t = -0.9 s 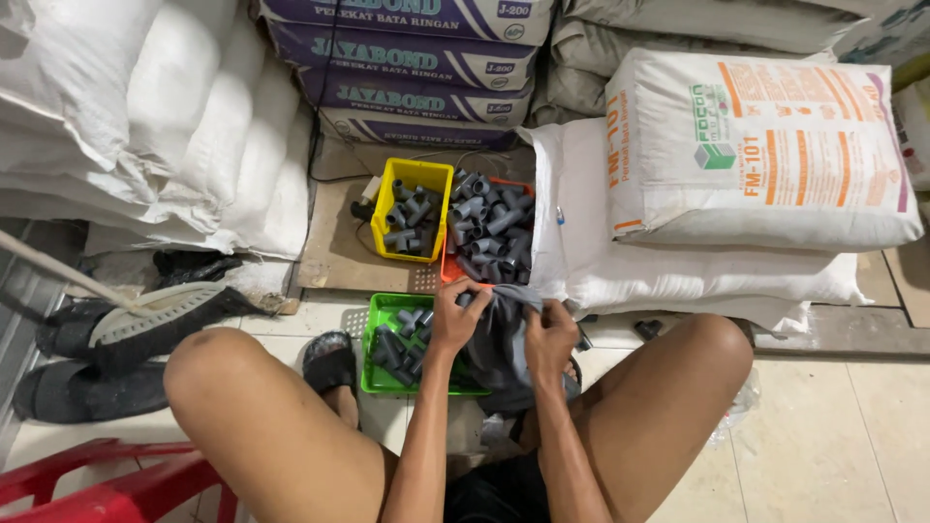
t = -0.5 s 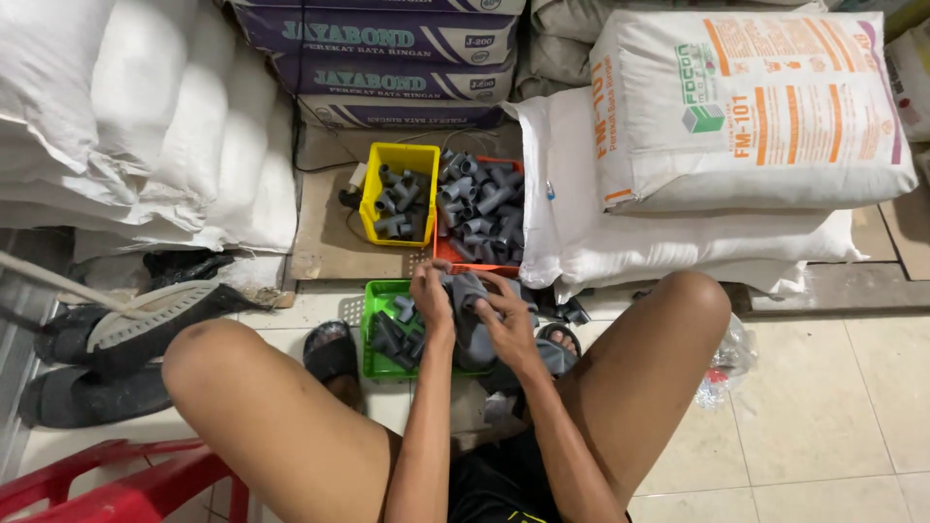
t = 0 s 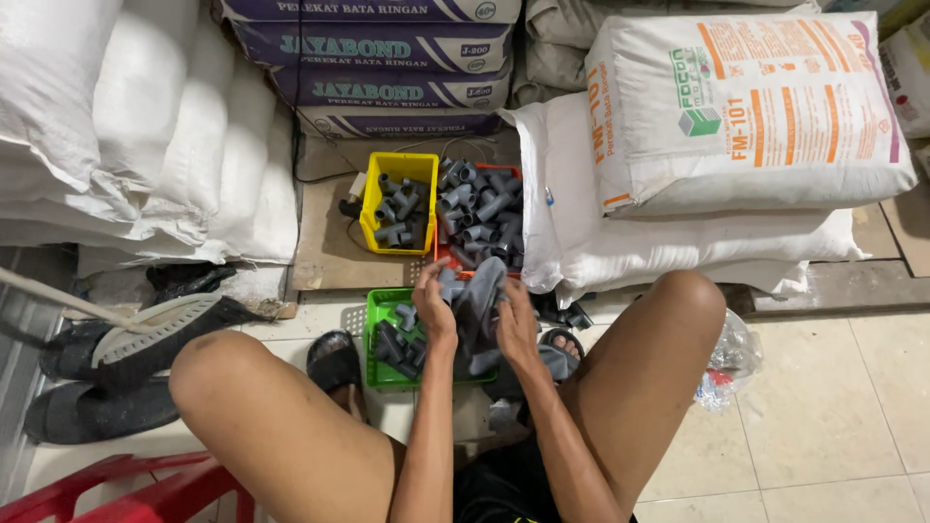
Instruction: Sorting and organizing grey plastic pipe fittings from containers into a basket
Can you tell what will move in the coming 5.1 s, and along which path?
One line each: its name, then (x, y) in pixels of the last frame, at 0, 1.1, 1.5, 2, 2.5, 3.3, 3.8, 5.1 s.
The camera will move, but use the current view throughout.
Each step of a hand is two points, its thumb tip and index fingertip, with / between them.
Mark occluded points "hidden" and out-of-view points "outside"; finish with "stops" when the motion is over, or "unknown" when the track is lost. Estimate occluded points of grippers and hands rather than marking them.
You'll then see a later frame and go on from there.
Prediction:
grey cloth rag: (481, 312) (491, 331) (485, 336) (484, 328) (479, 342) (518, 339) (514, 340) (472, 349)
grey plastic tee pipe fitting: (450, 286) (499, 274) (493, 269) (469, 274) (483, 282) (473, 294) (441, 283) (488, 305)
left hand: (440, 282)/(449, 258) (486, 277)/(488, 272) (490, 258)/(482, 255) (460, 276)/(454, 263) (479, 288)/(480, 301) (458, 271)/(446, 275) (454, 284)/(443, 272) (492, 304)/(511, 273)
right hand: (500, 298)/(503, 274) (499, 297)/(529, 276) (496, 295)/(507, 290) (512, 293)/(508, 294) (486, 302)/(487, 295) (463, 319)/(479, 317) (452, 342)/(465, 318) (473, 324)/(502, 283)

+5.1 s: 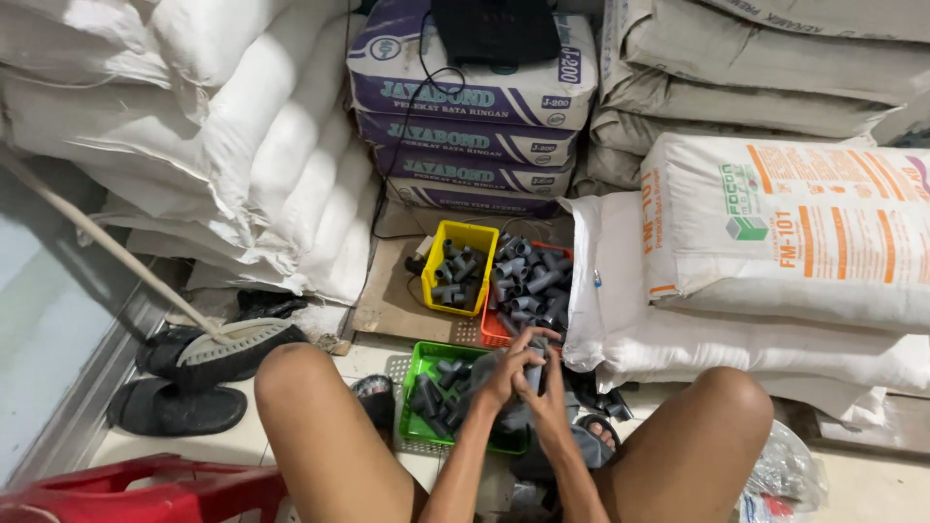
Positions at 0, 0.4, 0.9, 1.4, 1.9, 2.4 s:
grey cloth rag: (513, 404) (518, 414) (543, 397) (530, 412) (542, 385) (540, 404)
grey plastic tee pipe fitting: (533, 365) (532, 373) (540, 360) (535, 372) (524, 325) (538, 338)
left hand: (538, 362)/(558, 338) (534, 368)/(554, 343) (553, 363)/(547, 360) (541, 357)/(548, 353) (510, 313)/(505, 319) (544, 345)/(526, 331)
right hand: (518, 378)/(549, 350) (510, 383)/(527, 363) (568, 353)/(564, 350) (543, 379)/(547, 379) (561, 357)/(570, 355) (535, 373)/(542, 351)

